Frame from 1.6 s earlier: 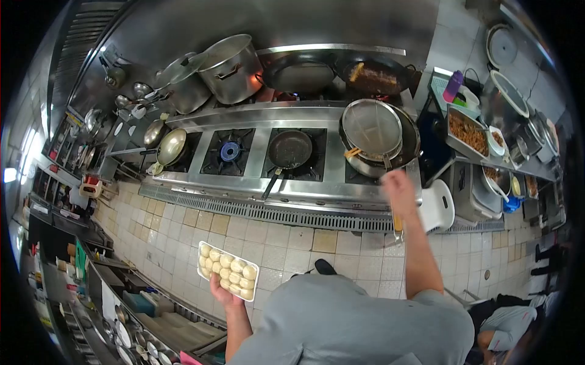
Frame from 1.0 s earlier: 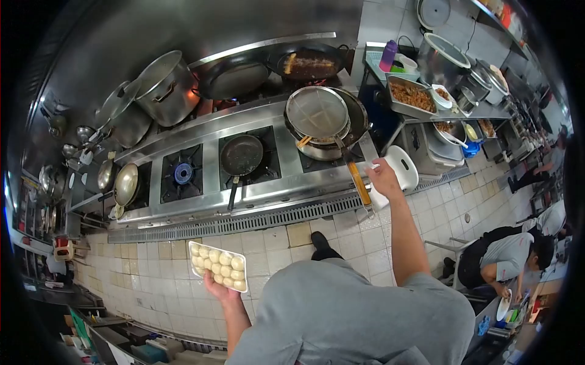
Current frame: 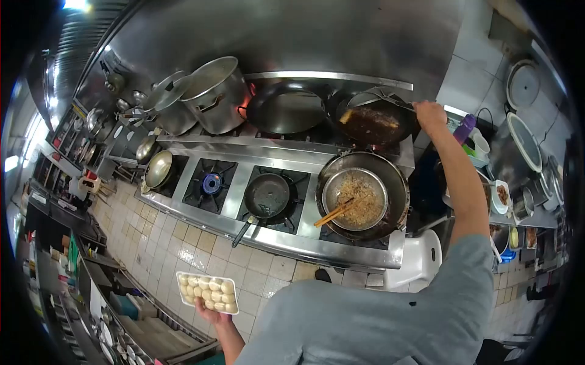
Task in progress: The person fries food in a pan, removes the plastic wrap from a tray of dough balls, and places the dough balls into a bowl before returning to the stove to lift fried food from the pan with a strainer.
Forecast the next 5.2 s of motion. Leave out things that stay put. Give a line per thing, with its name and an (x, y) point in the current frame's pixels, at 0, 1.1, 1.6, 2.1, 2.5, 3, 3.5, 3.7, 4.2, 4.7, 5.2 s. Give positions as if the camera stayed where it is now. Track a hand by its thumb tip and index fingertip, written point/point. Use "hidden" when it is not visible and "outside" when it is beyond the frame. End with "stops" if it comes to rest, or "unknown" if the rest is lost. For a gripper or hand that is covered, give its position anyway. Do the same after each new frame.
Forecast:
mesh strainer with wooden handle: (377, 99) (395, 110) (384, 90) (388, 91) (389, 106) (370, 107) (347, 112) (347, 103) (388, 99) (387, 98) (379, 114)
plastic-wrapped white tray of dough balls: (207, 292) (199, 282) (199, 293) (198, 303) (196, 294) (178, 295) (168, 317) (178, 316) (191, 315) (192, 300) (183, 296)
left hand: (196, 298)/(199, 282) (188, 286)/(191, 272) (188, 298)/(190, 283) (188, 309)/(189, 294) (186, 299)/(189, 285) (168, 299)/(173, 285) (159, 322)/(163, 310) (169, 321)/(172, 308) (180, 320)/(183, 306) (181, 304)/(186, 288) (171, 299)/(178, 285)
right hand: (422, 110)/(419, 107) (442, 161)/(441, 160) (431, 130)/(432, 124) (416, 137)/(417, 137) (419, 158)/(421, 158) (390, 185)/(392, 183) (378, 180)/(379, 170) (369, 163)/(372, 153) (403, 150)/(405, 145) (407, 165)/(407, 159) (388, 183)/(392, 176)

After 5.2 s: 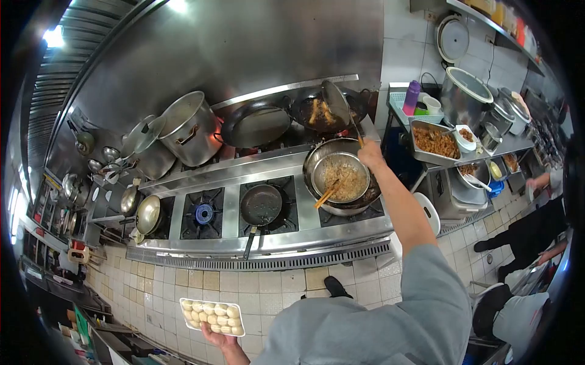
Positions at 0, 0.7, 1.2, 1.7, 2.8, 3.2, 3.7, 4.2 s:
mesh strainer with wooden handle: (336, 103) (352, 97) (338, 174) stops
plastic-wrapped white tray of dough balls: (212, 317) (221, 327) (213, 312) (217, 327) (203, 328) (205, 319) (206, 335) (207, 335)
left hand: (201, 323)/(204, 308) (211, 335)/(212, 319) (195, 320)/(201, 301) (187, 326)/(202, 309) (185, 322)/(197, 311) (187, 325)/(192, 309) (190, 337)/(208, 320) (185, 335)/(207, 319)
right hand: (362, 150)/(363, 145) (364, 159)/(363, 151) (359, 239)/(358, 237) (234, 334)/(231, 319) (221, 336)/(217, 323) (222, 331)/(220, 314) (215, 330)/(207, 318) (216, 327)/(213, 318)

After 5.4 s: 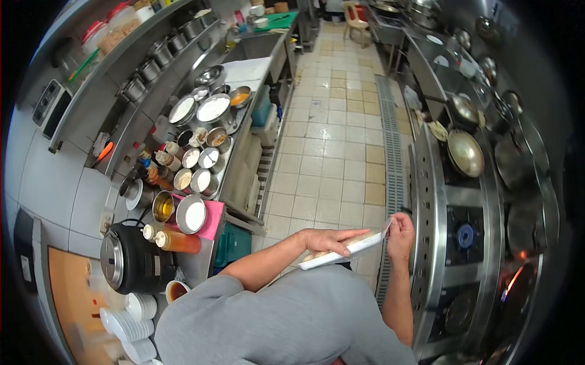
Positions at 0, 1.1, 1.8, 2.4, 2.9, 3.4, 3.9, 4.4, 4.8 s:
plastic-wrapped white tray of dough balls: (342, 250) (312, 74) (262, 67) (277, 69) (290, 41) (295, 45) (284, 55) (249, 49) (248, 44)
small steel bowl: (209, 75) (209, 75) (209, 75) (209, 75) (209, 80) (201, 73) (233, 64) (238, 51) (238, 51)
left hand: (348, 256)/(367, 234) (316, 64)/(311, 61) (260, 61)/(254, 69) (275, 62)/(271, 78) (287, 34)/(283, 52) (292, 38)/(286, 55) (280, 50)/(277, 65) (244, 48)/(238, 57) (231, 48)/(232, 47)
right hand: (392, 219)/(391, 218) (323, 64)/(321, 63) (271, 55)/(270, 56) (203, 78)/(204, 80) (201, 83)/(201, 83) (193, 70)/(192, 70) (230, 57)/(229, 59) (248, 45)/(242, 52) (243, 43)/(241, 50)

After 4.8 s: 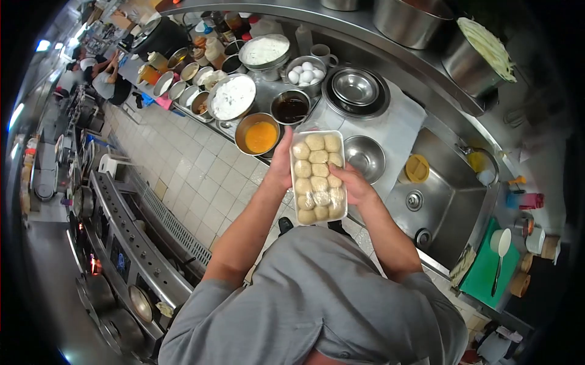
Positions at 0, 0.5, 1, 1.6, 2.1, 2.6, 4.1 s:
plastic-wrapped white tray of dough balls: (318, 177) (325, 182) (331, 183) (326, 182) (336, 181) (356, 182) (363, 182)
left hand: (291, 127)/(323, 134) (311, 147)/(324, 142) (325, 175)/(335, 161) (323, 174)/(326, 157) (333, 175)/(341, 163) (349, 173)/(356, 174) (351, 176)/(360, 181)
right hand: (329, 166)/(317, 155) (341, 167)/(327, 159) (353, 156)/(332, 154) (354, 148)/(348, 148) (340, 190)/(343, 173) (364, 186)/(378, 173) (381, 187)/(381, 177)

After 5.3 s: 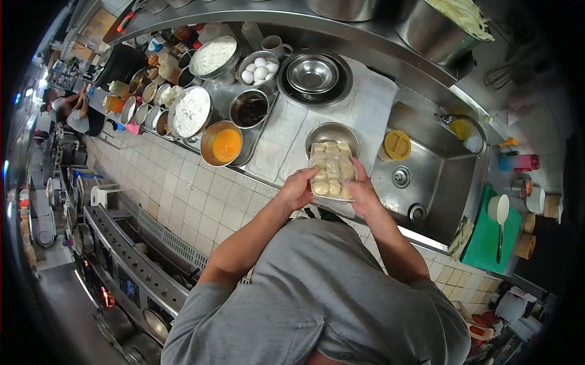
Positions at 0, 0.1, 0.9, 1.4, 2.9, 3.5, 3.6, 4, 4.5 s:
plastic-wrapped white tray of dough balls: (332, 172) (331, 174) (335, 175) (327, 185) (307, 196) (301, 191) (299, 190) (301, 166) (311, 210)
left hand: (318, 169)/(329, 169) (321, 171)/(331, 170) (324, 166)/(337, 167) (320, 177)/(333, 175) (303, 180)/(313, 178) (292, 176)/(304, 172) (288, 174)/(301, 169) (281, 158)/(289, 147) (296, 199)/(307, 183)
right hand: (343, 181)/(350, 159) (342, 182)/(348, 161) (353, 171)/(355, 160) (340, 190)/(344, 168) (338, 168)/(350, 142) (348, 138)/(352, 132) (354, 137)/(353, 139) (318, 177)/(320, 163) (349, 180)/(344, 183)

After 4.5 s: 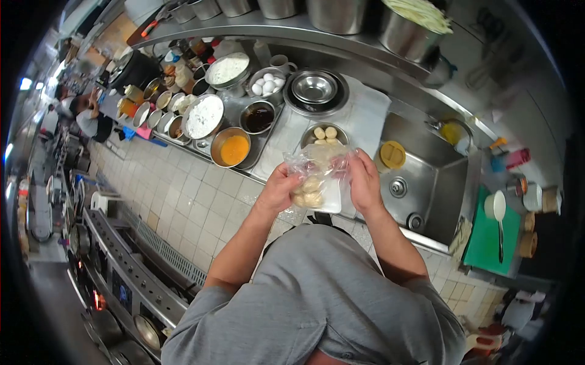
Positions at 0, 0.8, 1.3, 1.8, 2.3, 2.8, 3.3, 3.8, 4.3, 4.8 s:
plastic-wrapped white tray of dough balls: (314, 187) (361, 287) (451, 316) (487, 318) (494, 322) (490, 338) (517, 331) hidden hidden hidden
left hand: (301, 177)/(310, 166) (367, 288)/(374, 278) (464, 304)/(472, 284) (491, 316)/(492, 310) (491, 325)/(496, 311) (501, 325)/(495, 326) (520, 326)/(516, 322) unknown
right hand: (347, 157)/(343, 160) (383, 289)/(377, 270) (463, 323)/(467, 304) (490, 323)/(496, 313) (491, 332)/(499, 323) (488, 345)/(498, 338) (515, 339)/(517, 335) unknown

